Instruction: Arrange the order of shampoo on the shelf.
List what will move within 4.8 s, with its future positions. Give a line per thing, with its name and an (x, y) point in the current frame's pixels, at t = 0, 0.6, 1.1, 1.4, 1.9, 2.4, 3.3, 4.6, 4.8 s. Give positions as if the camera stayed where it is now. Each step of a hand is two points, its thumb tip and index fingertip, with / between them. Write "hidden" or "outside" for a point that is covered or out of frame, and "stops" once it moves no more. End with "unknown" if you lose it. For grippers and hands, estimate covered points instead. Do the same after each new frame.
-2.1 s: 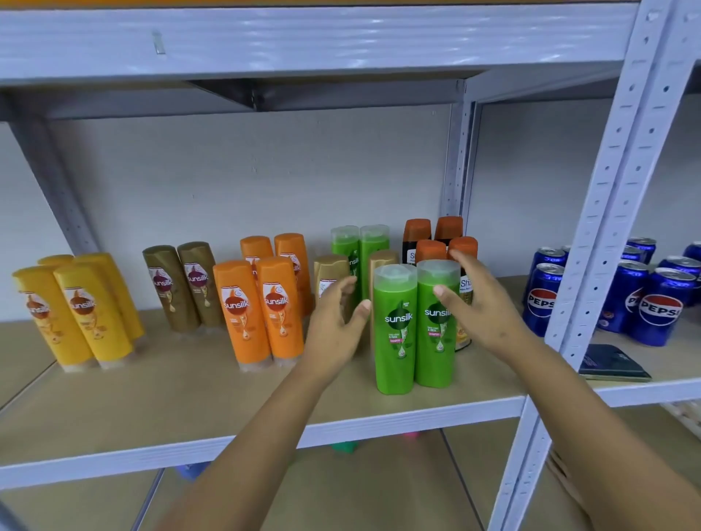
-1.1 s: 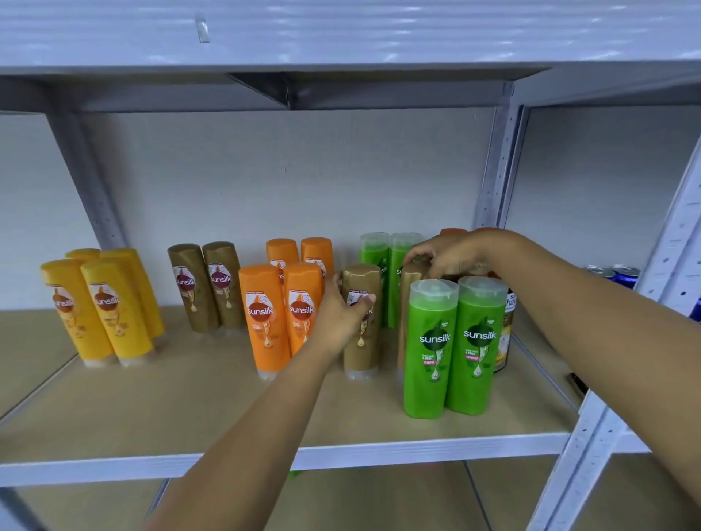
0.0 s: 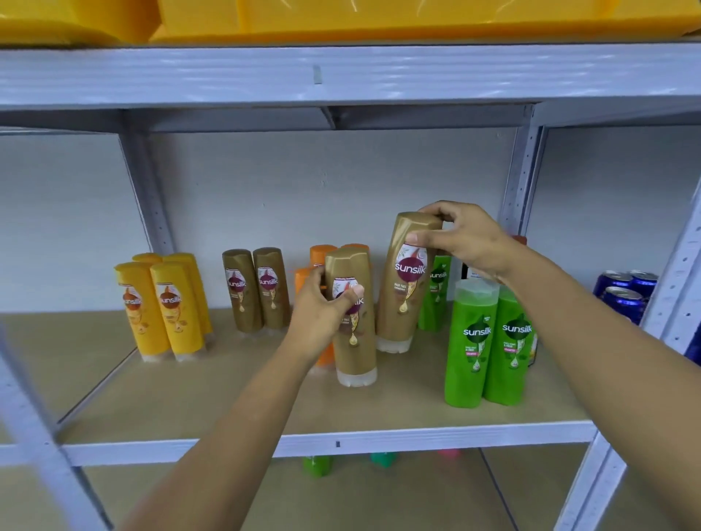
gold Sunsilk bottle: (353, 316) (222, 335) (192, 324) (194, 330) (209, 327) (218, 323) (230, 309) (235, 303) (236, 303)
gold Sunsilk bottle: (405, 282) (280, 343) (229, 323) (233, 326) (251, 323) (256, 320) (261, 308) (269, 301) (269, 301)
left hand: (360, 285)/(346, 273) (232, 302)/(223, 286) (204, 298)/(197, 283) (211, 307)/(201, 291) (211, 358)/(207, 339) (218, 358)/(216, 340) (229, 343)/(228, 328) (238, 337)/(236, 324) (239, 337)/(235, 324)
right hand: (409, 239)/(412, 220) (283, 297)/(293, 277) (227, 284)/(243, 266) (232, 293)/(247, 273) (246, 352)/(262, 331) (255, 353)/(266, 334) (260, 339)/(274, 320) (263, 335)/(278, 319) (264, 334)/(279, 318)

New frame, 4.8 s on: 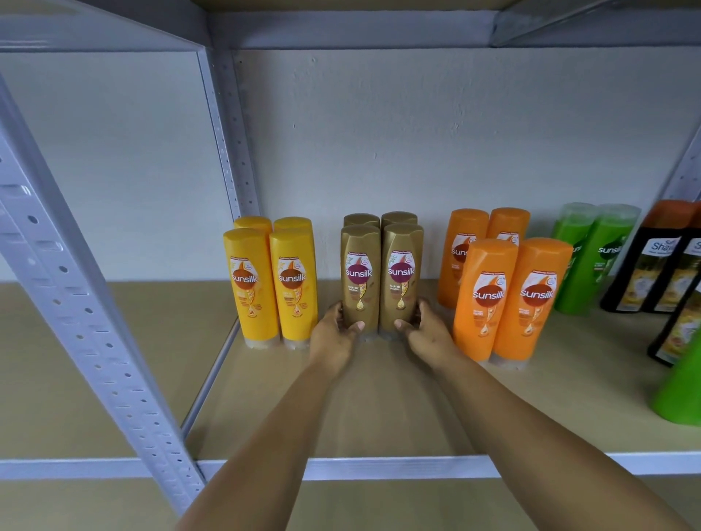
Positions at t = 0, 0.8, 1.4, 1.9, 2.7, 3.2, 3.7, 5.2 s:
green Sunsilk bottle: (685, 385) (685, 385) (685, 385) (685, 385) outside (697, 342) (651, 337) (627, 323)
green Sunsilk bottle: outside outside outside outside outside outside outside (674, 323)
left hand: (363, 321)/(351, 304) (365, 344)/(348, 313) (430, 413)/(408, 379) (620, 427)/(574, 383) outside/(684, 359) outside/(685, 358) (665, 383)/(639, 352) (625, 370)/(595, 337)
right hand: (395, 319)/(405, 298) (397, 339)/(404, 310) (462, 425)/(471, 381) outside/(660, 394) outside outside outside (665, 376)/(675, 333)

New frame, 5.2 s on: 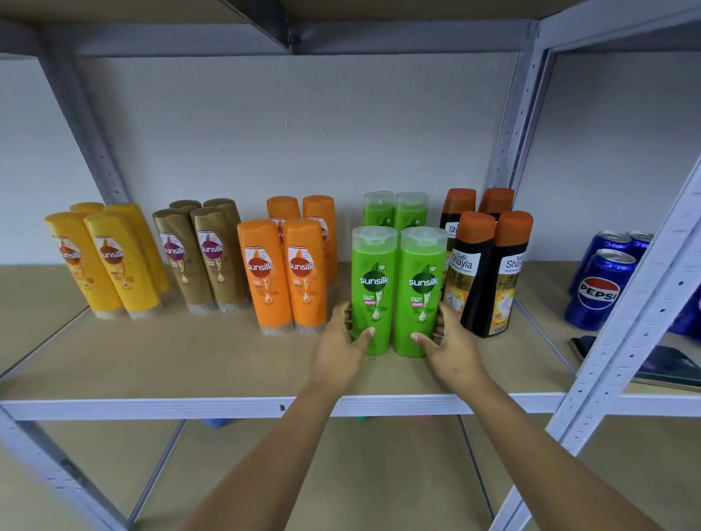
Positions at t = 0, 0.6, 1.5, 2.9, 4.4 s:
orange Sunsilk bottle: (265, 276) (265, 276) (265, 276) (273, 269) (284, 254)
orange Sunsilk bottle: (306, 275) (306, 275) (306, 275) (311, 269) (321, 254)
left hand: (373, 330)/(357, 304) (371, 316)/(356, 291) (346, 333)/(334, 304) (270, 300)/(263, 285) (282, 284)/(275, 270)
right hand: (410, 336)/(423, 300) (408, 323)/(421, 292) (390, 333)/(408, 302) (302, 308)/(318, 287) (311, 290)/(326, 269)

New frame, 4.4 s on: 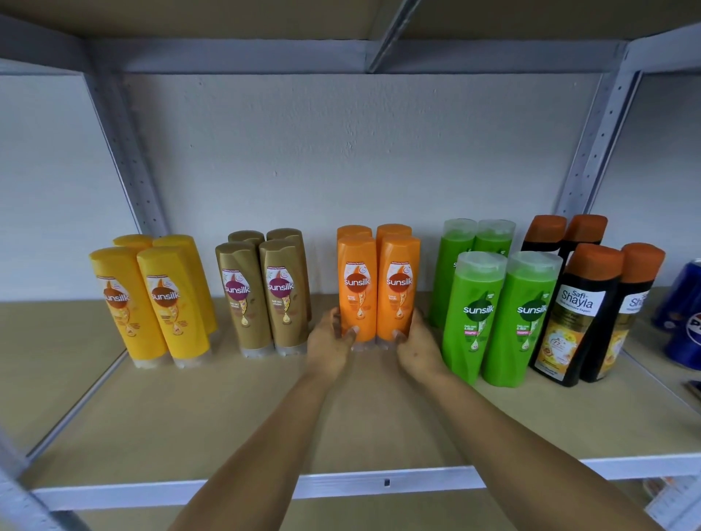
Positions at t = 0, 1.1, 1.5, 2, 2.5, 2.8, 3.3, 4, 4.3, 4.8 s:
green Sunsilk bottle: (472, 316) (472, 316) (472, 316) (472, 316) (472, 316) (468, 318) (466, 310) (463, 298) (464, 294) (462, 292)
green Sunsilk bottle: (519, 319) (519, 319) (519, 319) (519, 319) (519, 319) (513, 315) (506, 309) (503, 298) (503, 294) (502, 290)
left hand: (358, 324)/(343, 307) (359, 345)/(347, 322) (365, 389)/(352, 354) (447, 411)/(428, 376) (480, 380)/(444, 346) (472, 372)/(445, 344) (469, 353)/(448, 328) (465, 337)/(444, 318) (466, 331)/(444, 314) (463, 328)/(443, 309)
right hand: (387, 330)/(399, 305) (389, 351)/(398, 324) (405, 392)/(426, 363) (512, 415)/(528, 383) (523, 375)/(539, 334) (510, 365)/(525, 334) (499, 353)/(512, 322) (497, 339)/(510, 306) (494, 335)/(509, 301) (494, 334)/(509, 299)

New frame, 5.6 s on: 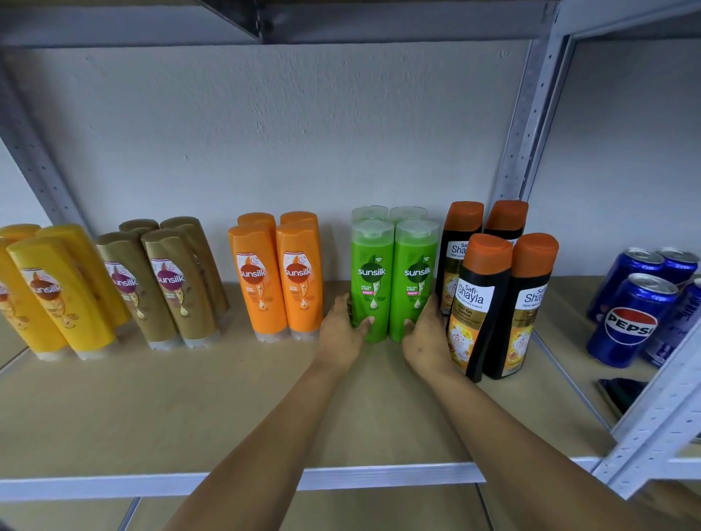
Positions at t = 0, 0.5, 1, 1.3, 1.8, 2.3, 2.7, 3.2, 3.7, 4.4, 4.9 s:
black Safi Shayla bottle with orange cap: (475, 307) (475, 307) (475, 307) (475, 307) (475, 307) (472, 308) (467, 303) (465, 301) (464, 298) (466, 281) (463, 275)
black Safi Shayla bottle with orange cap: (521, 305) (521, 305) (521, 305) (521, 305) (521, 305) (522, 306) (519, 304) (517, 303) (515, 300) (510, 283) (507, 275)
left hand: (371, 318)/(354, 297) (370, 317)/(354, 296) (369, 320)/(355, 299) (369, 338)/(356, 306) (410, 363)/(398, 338) (470, 352)/(436, 311) (469, 353)/(458, 322) (476, 350)/(445, 325) (464, 347)/(448, 323) (465, 328)/(453, 311) (461, 321)/(450, 303)
right hand: (407, 323)/(425, 290) (406, 322)/(428, 285) (401, 320)/(428, 288) (397, 336)/(413, 305) (476, 374)/(479, 353) (512, 349)/(525, 316) (511, 346)/(524, 316) (508, 347)/(524, 319) (509, 347)/(522, 314) (510, 327)/(516, 301) (506, 316)/(510, 293)

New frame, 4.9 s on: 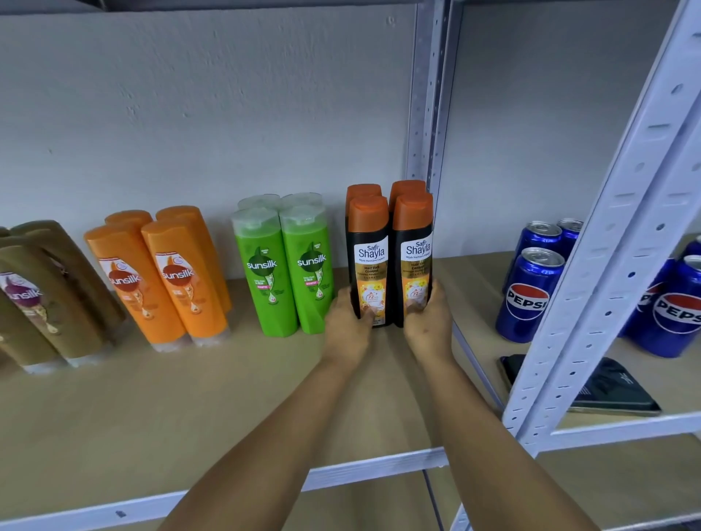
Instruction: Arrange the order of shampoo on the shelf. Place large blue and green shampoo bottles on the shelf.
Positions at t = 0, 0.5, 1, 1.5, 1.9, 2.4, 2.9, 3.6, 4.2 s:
left hand: (370, 310)/(360, 292) (368, 306)/(358, 290) (367, 306)/(356, 288) (367, 305)/(357, 291) (369, 313)/(359, 283) (340, 334)/(332, 302) (245, 385)/(239, 345) outside outside
right hand: (412, 301)/(417, 277) (412, 297)/(418, 271) (410, 297)/(415, 271) (410, 297)/(414, 272) (404, 301)/(416, 278) (379, 331)/(395, 305) (294, 386)/(326, 349) outside outside

